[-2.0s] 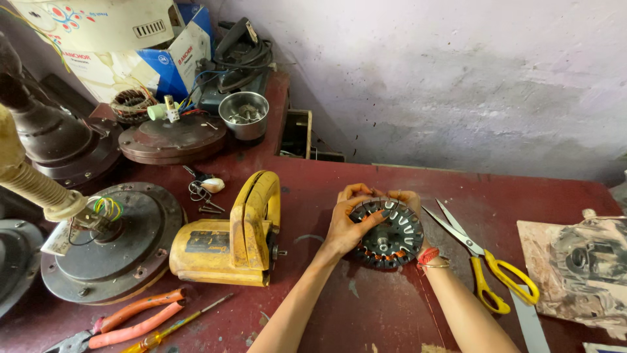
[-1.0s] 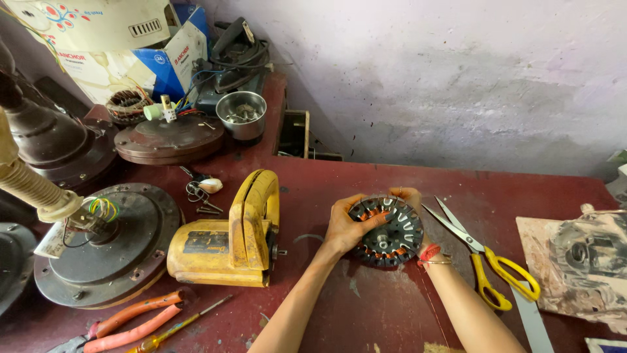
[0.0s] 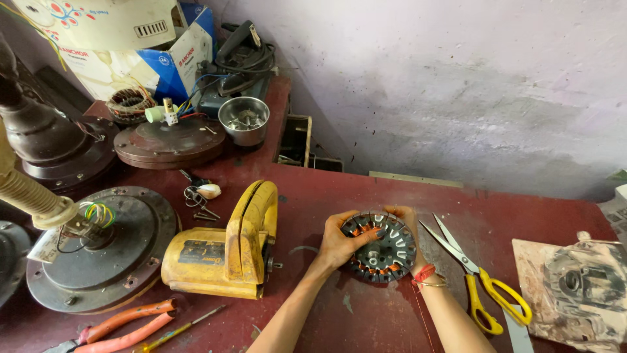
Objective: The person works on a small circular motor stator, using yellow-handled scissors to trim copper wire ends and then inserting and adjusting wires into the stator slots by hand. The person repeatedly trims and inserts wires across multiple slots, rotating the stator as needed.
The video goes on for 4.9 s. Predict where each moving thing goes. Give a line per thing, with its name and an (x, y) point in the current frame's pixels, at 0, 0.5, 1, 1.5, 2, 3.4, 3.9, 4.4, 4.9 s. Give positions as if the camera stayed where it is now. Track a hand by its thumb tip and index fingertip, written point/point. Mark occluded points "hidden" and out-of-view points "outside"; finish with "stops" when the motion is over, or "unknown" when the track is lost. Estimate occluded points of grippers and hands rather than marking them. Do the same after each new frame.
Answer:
round black motor stator: (378, 247) (375, 247) (365, 253) (376, 247) (390, 254) (389, 265) stops
thin copper wire: (416, 299) (418, 302) (418, 312) hidden hidden hidden hidden (412, 223) (428, 213)
left hand: (378, 233)/(374, 224) (377, 234)/(373, 226) (367, 240)/(363, 232) (378, 240)/(373, 235) (393, 246)/(390, 226) (397, 226)/(390, 225) (396, 225)/(391, 223) (388, 224)/(386, 224) (386, 221)/(378, 230)
right hand: (382, 227)/(392, 210) (377, 218)/(381, 222) (367, 222)/(372, 224) (387, 225)/(393, 233) (406, 230)/(405, 233) (411, 219)/(405, 231) (409, 217)/(403, 237) (416, 222)/(424, 221) (434, 212)/(441, 211)

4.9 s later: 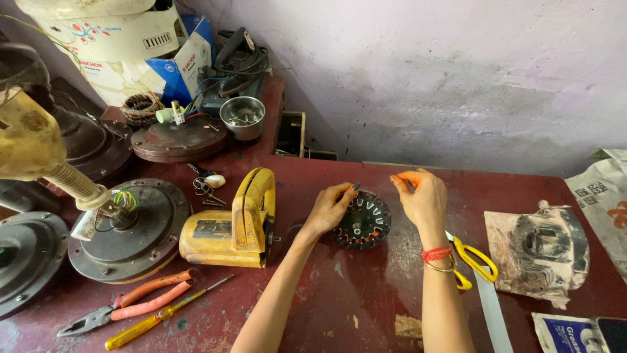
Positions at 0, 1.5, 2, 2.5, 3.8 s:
thin copper wire: (388, 179) (377, 188) (376, 187) (374, 201) (367, 189)
left hand: (356, 187)/(352, 197) (359, 195)/(361, 198) (359, 196)/(359, 205) (359, 195)/(359, 206) (363, 203)/(365, 196)
right hand: (392, 178)/(399, 178) (382, 186)/(385, 186) (381, 185)/(383, 184) (381, 205)/(380, 203) (375, 189)/(374, 187)

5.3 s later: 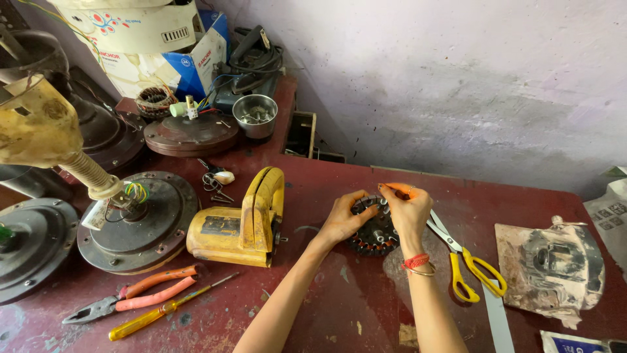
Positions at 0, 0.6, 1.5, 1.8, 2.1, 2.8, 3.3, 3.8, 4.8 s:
thin copper wire: (378, 186) (380, 187) (385, 192) (379, 203) (373, 212) (384, 226) (400, 248) (405, 181) (384, 183)
left hand: (376, 208)/(372, 205) (377, 209)/(377, 192) (373, 219)/(369, 208) (374, 219)/(372, 206) (375, 219)/(373, 199) (367, 209)/(366, 192) stops
right hand: (384, 185)/(388, 184) (386, 186)/(389, 185) (390, 192)/(389, 184) (387, 205)/(383, 195) (381, 215)/(378, 204) (386, 228)/(387, 219) (405, 252)/(414, 261) (414, 183)/(411, 180) (387, 184)/(386, 163)

